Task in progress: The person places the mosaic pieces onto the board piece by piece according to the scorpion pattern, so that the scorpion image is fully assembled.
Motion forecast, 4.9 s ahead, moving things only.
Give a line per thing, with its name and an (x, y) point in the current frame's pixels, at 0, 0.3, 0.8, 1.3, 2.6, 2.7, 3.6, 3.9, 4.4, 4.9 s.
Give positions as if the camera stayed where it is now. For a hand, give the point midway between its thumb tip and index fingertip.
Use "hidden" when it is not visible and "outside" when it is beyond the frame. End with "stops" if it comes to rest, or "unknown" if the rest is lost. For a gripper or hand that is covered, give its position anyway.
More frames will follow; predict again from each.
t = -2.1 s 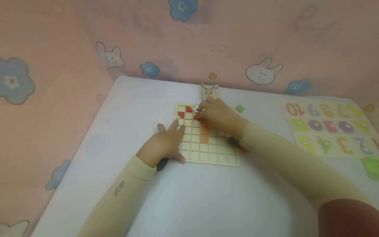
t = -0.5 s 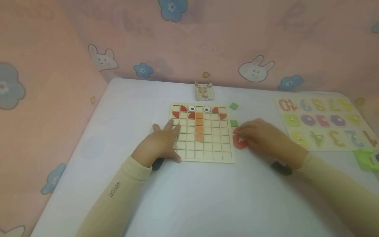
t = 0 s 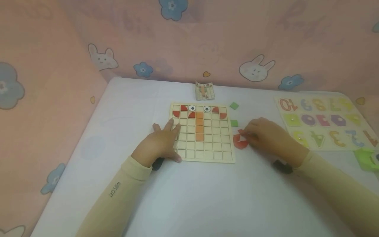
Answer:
red quarter-circle tile: (241, 132) (241, 131) (240, 131) (228, 121) (207, 116) stops
red triangle tile: (237, 137) (237, 137) (237, 137) (237, 137) (237, 137) (237, 137) (238, 136) (217, 140) (207, 147) (208, 147)
right hand: (247, 136) (247, 137) (245, 136) (233, 126) (235, 129) (243, 135) (242, 136) (224, 141) (215, 149) (224, 134)

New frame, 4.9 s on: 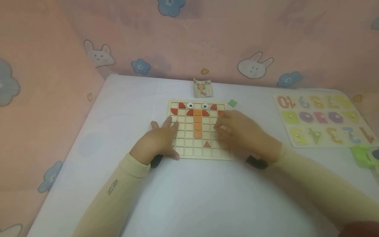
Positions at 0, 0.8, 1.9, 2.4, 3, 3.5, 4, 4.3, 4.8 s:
red triangle tile: hidden (235, 138) (239, 131) (233, 129) (207, 150) stops
right hand: (222, 132) (241, 137) (244, 133) (238, 134) (214, 153) (212, 153) (229, 140) (253, 126) (254, 124)

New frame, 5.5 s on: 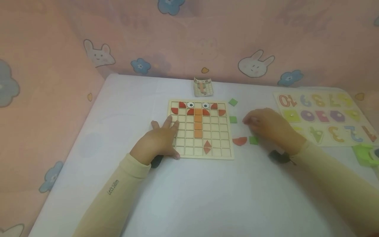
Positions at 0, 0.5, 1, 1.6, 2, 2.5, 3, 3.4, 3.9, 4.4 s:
red quarter-circle tile: (246, 121) (248, 121) (247, 121) (198, 140) stops
right hand: (251, 121) (251, 123) (249, 123) (205, 143) (205, 145) (207, 147) (214, 138) (244, 133) (243, 143) (247, 140)

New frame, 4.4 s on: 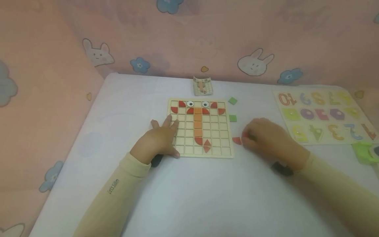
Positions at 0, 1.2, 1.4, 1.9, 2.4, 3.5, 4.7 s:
red quarter-circle tile: (245, 137) (206, 124) stops
red quarter-circle tile: (237, 140) hidden hidden hidden hidden (206, 122) (190, 124)
right hand: (247, 139) (212, 129) (213, 129) (211, 126) (237, 136) (212, 128) (200, 128)

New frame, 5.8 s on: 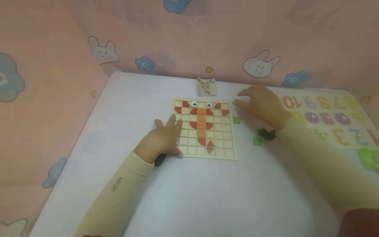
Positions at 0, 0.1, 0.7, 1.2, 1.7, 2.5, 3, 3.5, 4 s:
green square tile: (236, 102) (236, 102) (237, 102) (234, 104) (218, 112) stops
right hand: (241, 101) (244, 102) (245, 106) (239, 107) (226, 115) (225, 116) (224, 114) (230, 110) (247, 122)

